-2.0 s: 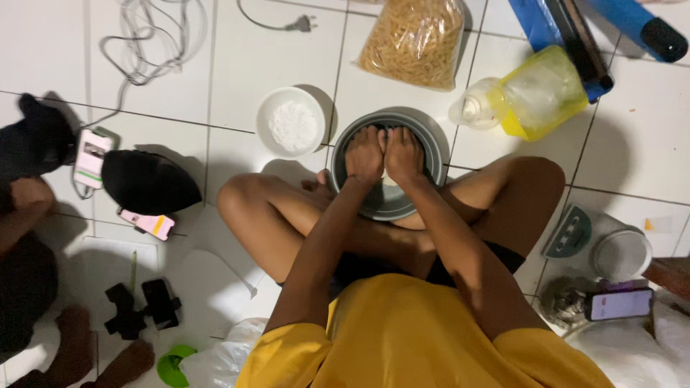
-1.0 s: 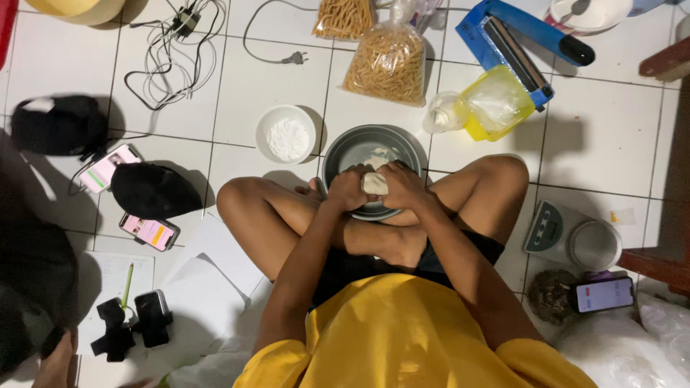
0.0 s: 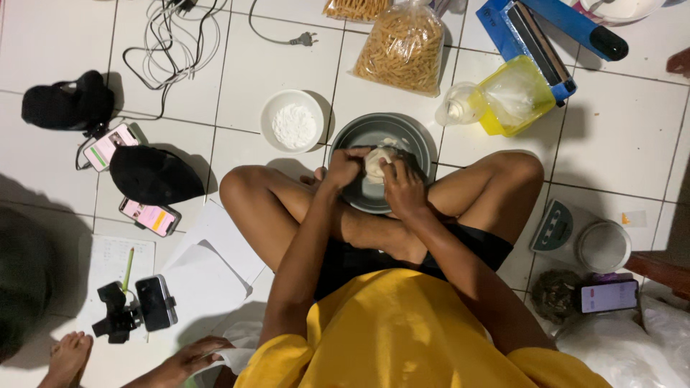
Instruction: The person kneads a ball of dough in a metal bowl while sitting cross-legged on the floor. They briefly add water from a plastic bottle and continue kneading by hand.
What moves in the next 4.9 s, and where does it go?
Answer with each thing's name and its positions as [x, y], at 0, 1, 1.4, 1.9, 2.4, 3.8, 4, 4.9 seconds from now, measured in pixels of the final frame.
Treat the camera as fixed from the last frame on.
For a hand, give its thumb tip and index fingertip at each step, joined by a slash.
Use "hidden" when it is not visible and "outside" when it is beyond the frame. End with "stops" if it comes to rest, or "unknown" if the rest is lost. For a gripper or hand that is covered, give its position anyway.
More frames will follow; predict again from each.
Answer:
ball of pale dough: [377, 164] [379, 168] [379, 169] [379, 159] [384, 184] [364, 147] [369, 149] [369, 165]
left hand: [361, 167]/[373, 149] [370, 130]/[371, 144] [373, 128]/[373, 138] [380, 166]/[382, 135] [378, 198]/[373, 178] [368, 155]/[366, 136] [366, 155]/[366, 140] [366, 126]/[364, 130]
right hand: [383, 172]/[382, 160] [386, 143]/[386, 140] [379, 126]/[384, 129] [378, 168]/[383, 142] [388, 203]/[391, 186] [369, 157]/[374, 130] [361, 160]/[369, 140] [374, 126]/[375, 137]

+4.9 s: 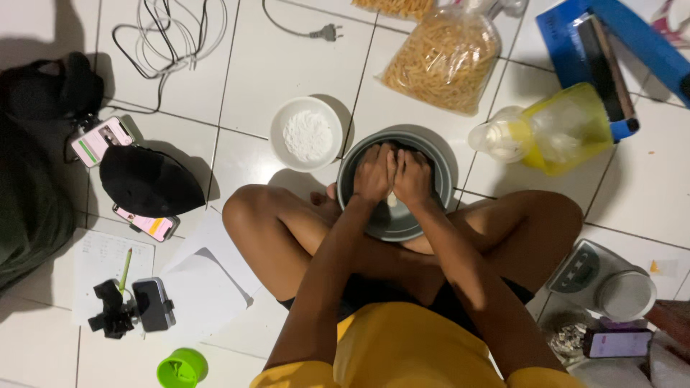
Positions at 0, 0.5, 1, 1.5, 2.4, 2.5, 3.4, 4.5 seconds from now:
ball of pale dough: [391, 195] [393, 194] [403, 186] [413, 209] [408, 173] [399, 171] [398, 201] [396, 191]
left hand: [393, 153]/[390, 154] [396, 152]/[391, 155] [398, 196]/[395, 167] [397, 224]/[400, 186] [405, 190]/[400, 162] [398, 185]/[395, 160] [391, 157]/[393, 162] [395, 178]/[394, 172]
right hand: [401, 151]/[400, 161] [397, 149]/[403, 157] [401, 186]/[400, 167] [409, 229]/[416, 201] [408, 184]/[403, 154] [401, 180]/[397, 153] [408, 158]/[403, 158] [404, 173]/[408, 165]

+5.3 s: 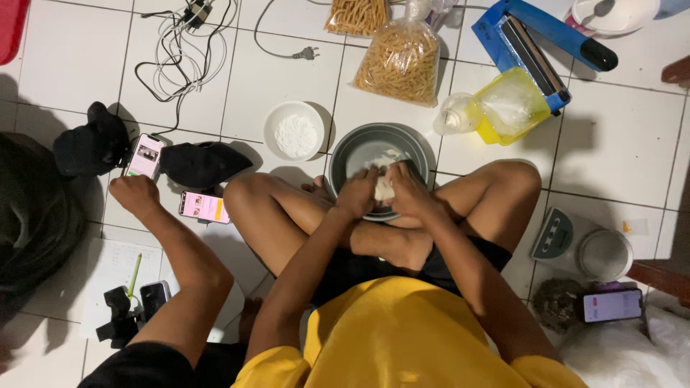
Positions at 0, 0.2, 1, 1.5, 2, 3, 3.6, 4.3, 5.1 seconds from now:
ball of pale dough: [383, 186] [382, 185] [370, 163] [368, 172] [373, 182] [376, 178] [382, 184] [380, 185] [360, 160]
left hand: [380, 202]/[378, 172] [388, 198]/[379, 174] [377, 176]/[366, 154] [355, 166]/[360, 153] [357, 146]/[362, 154] [373, 143]/[368, 145] [373, 181]/[371, 174] [386, 197]/[378, 179] [356, 166]/[354, 157]
right hand: [387, 205]/[389, 182] [385, 201]/[390, 175] [371, 174]/[368, 150] [372, 192]/[364, 173] [376, 150]/[373, 146] [372, 146]/[383, 144] [383, 193]/[389, 179] [381, 199]/[389, 178] [363, 165]/[366, 146]

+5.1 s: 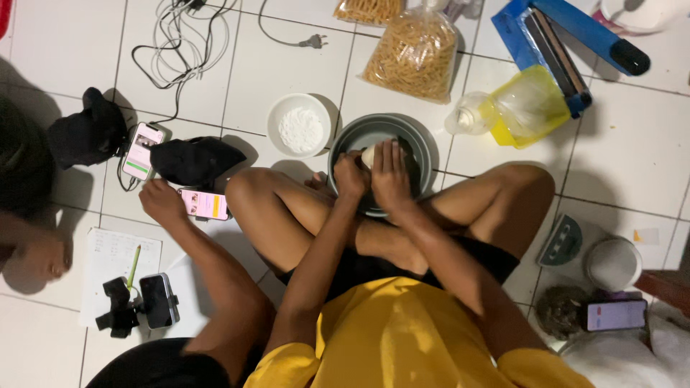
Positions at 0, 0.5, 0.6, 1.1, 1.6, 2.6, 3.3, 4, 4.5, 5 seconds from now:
ball of pale dough: [370, 157] [373, 174] [377, 177] [377, 171] [376, 167] [378, 178] [397, 186] [377, 163] [388, 155] [382, 154]
left hand: [365, 163]/[363, 154] [364, 133]/[367, 142] [368, 133]/[369, 144] [365, 130]/[367, 141] [370, 129]/[368, 140] [375, 179]/[374, 151] [394, 203]/[392, 170] [382, 161]/[371, 150] [382, 148]/[386, 137] [390, 171]/[370, 150]
right hand: [373, 163]/[378, 144] [380, 149]/[381, 153] [382, 135]/[385, 139] [384, 131]/[384, 140] [381, 129]/[383, 136] [381, 180]/[385, 159] [399, 165]/[395, 162] [388, 153]/[385, 136] [379, 143]/[403, 124] [387, 163]/[386, 134]

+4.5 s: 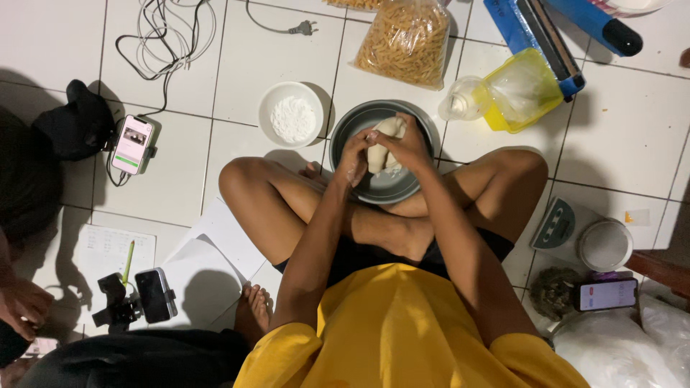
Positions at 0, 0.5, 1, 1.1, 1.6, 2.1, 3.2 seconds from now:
ball of pale dough: [383, 143] [377, 143] [373, 169] [375, 169] [378, 172] [374, 157] [376, 172]
left hand: [376, 136]/[380, 125] [385, 159]/[364, 139] [366, 164]/[361, 139] [362, 131]/[364, 132] [362, 130]/[364, 144] [363, 125]/[363, 133] [371, 174]/[367, 147]
right hand: [373, 132]/[397, 112] [382, 151]/[380, 122] [387, 183]/[371, 161] [386, 165]/[376, 152] [383, 127]/[384, 136] [374, 107]/[371, 114] [382, 172]/[383, 155]

